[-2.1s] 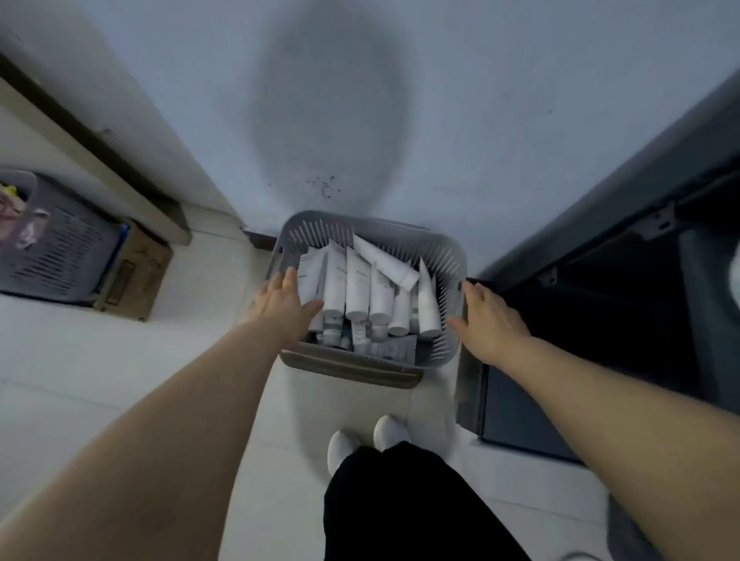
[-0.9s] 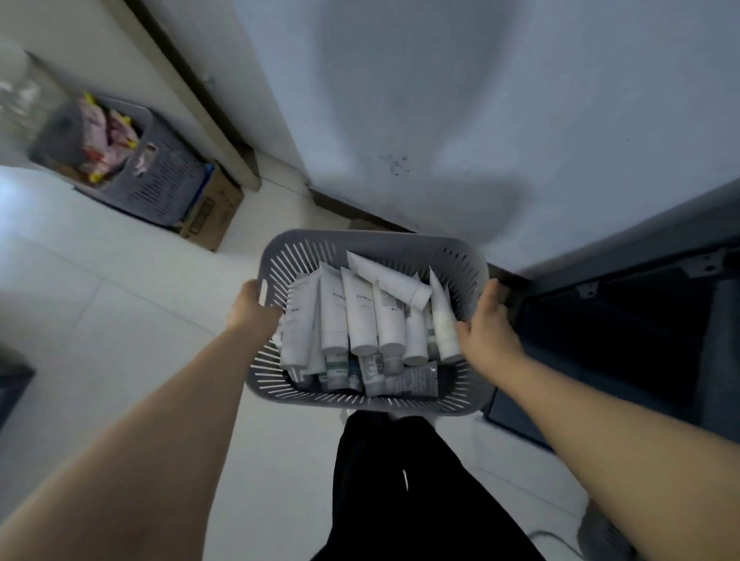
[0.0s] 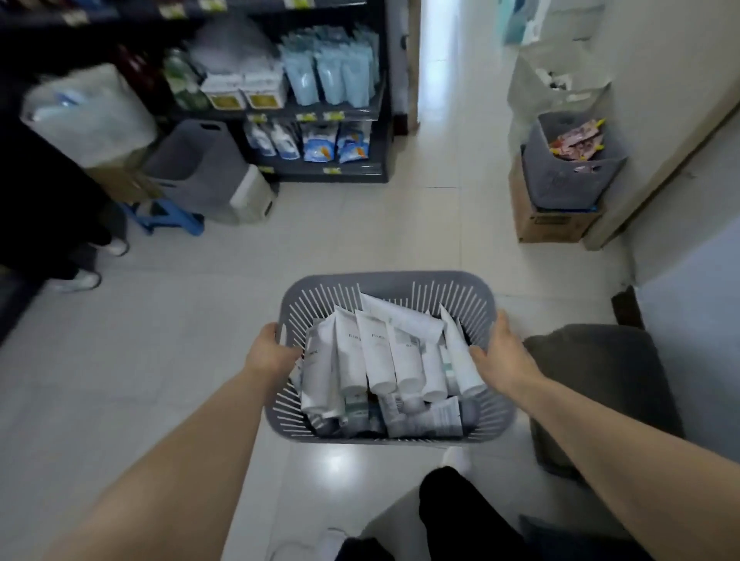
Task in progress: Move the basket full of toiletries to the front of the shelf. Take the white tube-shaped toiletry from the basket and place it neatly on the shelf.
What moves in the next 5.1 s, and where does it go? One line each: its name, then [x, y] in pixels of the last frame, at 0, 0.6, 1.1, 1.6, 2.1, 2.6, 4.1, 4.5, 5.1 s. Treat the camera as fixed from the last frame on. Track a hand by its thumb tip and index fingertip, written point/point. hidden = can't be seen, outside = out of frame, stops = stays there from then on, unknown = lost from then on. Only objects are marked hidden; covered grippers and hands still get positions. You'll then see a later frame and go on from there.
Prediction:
gray plastic basket: [388, 357] [100, 490] outside outside outside outside outside outside outside
white Floral tube: [402, 318] [402, 318] [402, 318] [402, 318] [402, 318] [402, 318] [402, 318] [402, 318] outside
left hand: [300, 347]/[289, 330] outside outside outside outside outside outside outside outside
right hand: [472, 344]/[500, 310] [130, 421]/[150, 384] outside outside outside outside outside outside outside

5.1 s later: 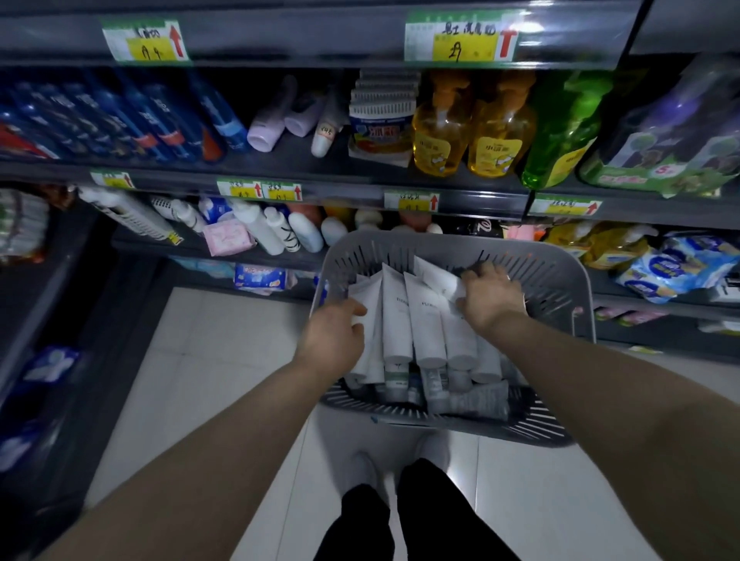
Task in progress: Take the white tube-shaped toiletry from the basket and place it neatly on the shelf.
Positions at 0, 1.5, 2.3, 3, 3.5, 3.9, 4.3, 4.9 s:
white Floral tube: [442, 281] [504, 326] [426, 252] [135, 112] outside outside outside outside
white Floral tube: [425, 322] [429, 328] [307, 269] outside outside outside outside outside
left hand: [354, 318]/[361, 303] [447, 323]/[434, 286] [283, 234]/[269, 215] outside outside outside outside outside
right hand: [463, 295]/[471, 275] [535, 324]/[549, 291] [409, 243]/[401, 212] outside outside outside outside outside

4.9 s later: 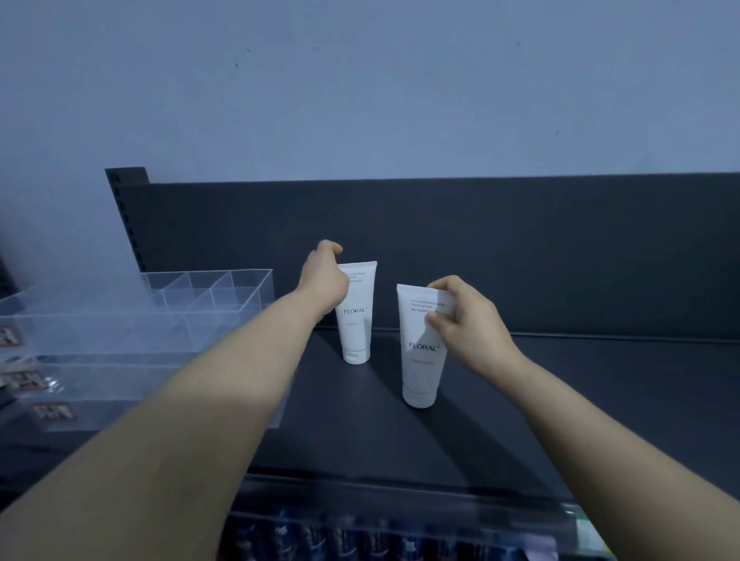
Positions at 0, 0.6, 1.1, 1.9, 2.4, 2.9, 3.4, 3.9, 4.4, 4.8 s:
white Floral tube: [423, 345] [350, 328] [361, 331] stops
white Floral tube: [356, 312] [360, 293] stops
left hand: [326, 276]/[338, 250] [294, 307]/[315, 293] [343, 364]/[343, 351] outside outside outside outside outside outside outside
right hand: [434, 310]/[427, 294] [353, 299]/[354, 274] [408, 312]/[406, 280] outside outside outside outside outside outside outside

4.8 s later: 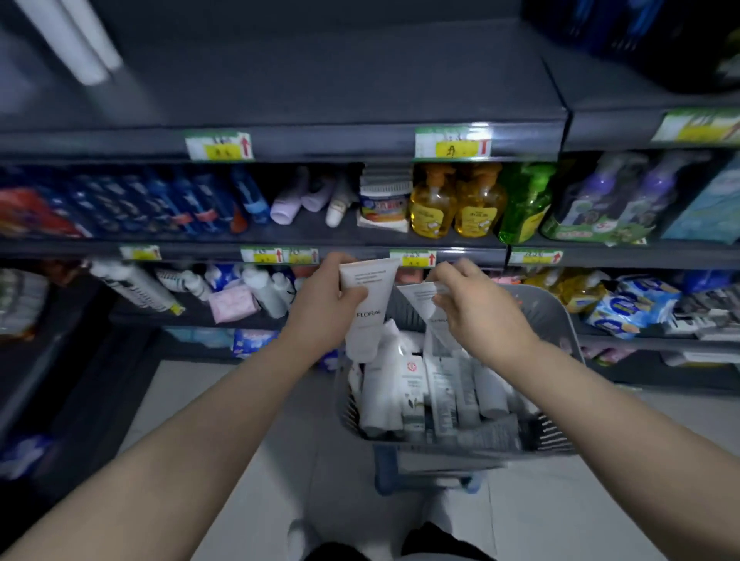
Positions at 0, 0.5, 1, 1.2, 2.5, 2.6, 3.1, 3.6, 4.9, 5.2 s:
white Floral tube: [368, 309] [107, 235] outside outside [14, 42] stops
white Floral tube: [430, 312] [259, 224] [63, 73] [58, 29] outside outside outside stops
left hand: [363, 283]/[356, 267] [71, 198]/[50, 178] outside outside outside outside outside [113, 247]/[139, 227] [322, 327]/[337, 316] [340, 314]/[359, 301]
right hand: [437, 292]/[432, 278] [225, 181]/[219, 154] outside outside outside outside outside [242, 247]/[236, 219] [376, 357]/[398, 327] [372, 368]/[386, 344]

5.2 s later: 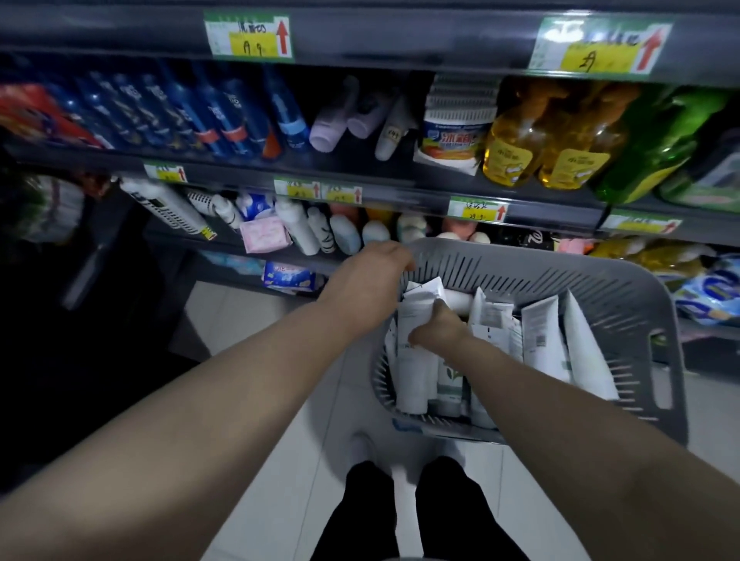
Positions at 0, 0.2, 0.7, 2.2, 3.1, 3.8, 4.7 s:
white Floral tube: [415, 353] [433, 349] [546, 363] [529, 310] outside outside outside
white Floral tube: [430, 288] [430, 288] [430, 345] [439, 302] outside outside outside
left hand: [383, 273]/[408, 260] [402, 276]/[419, 267] [438, 323]/[432, 313] [417, 266]/[448, 229] outside outside outside
right hand: [411, 332]/[428, 305] [436, 317]/[444, 296] [547, 333]/[551, 315] [536, 272]/[516, 231] outside outside outside

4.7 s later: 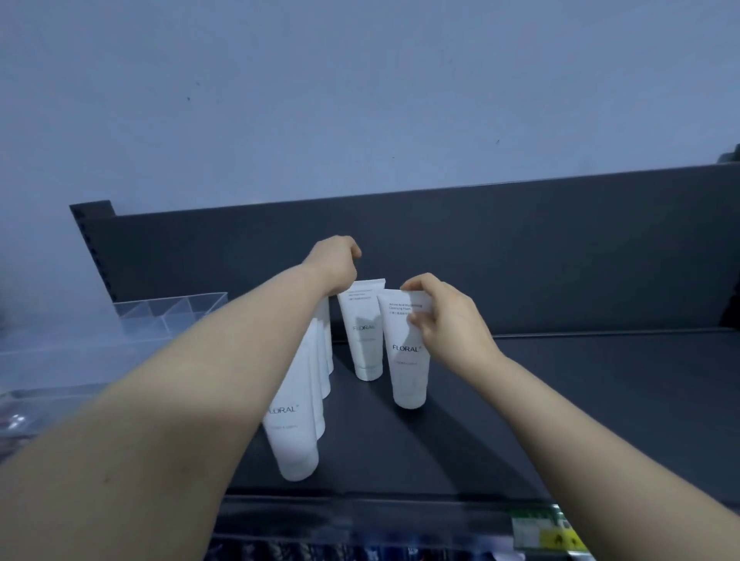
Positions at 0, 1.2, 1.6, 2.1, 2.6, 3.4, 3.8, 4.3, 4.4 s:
white Floral tube: [406, 348] [424, 422] stops
left hand: [336, 265]/[357, 251] [418, 344]/[423, 327] outside outside outside outside outside outside outside
right hand: [417, 310]/[405, 288] [483, 368]/[475, 337] outside outside outside outside outside outside outside

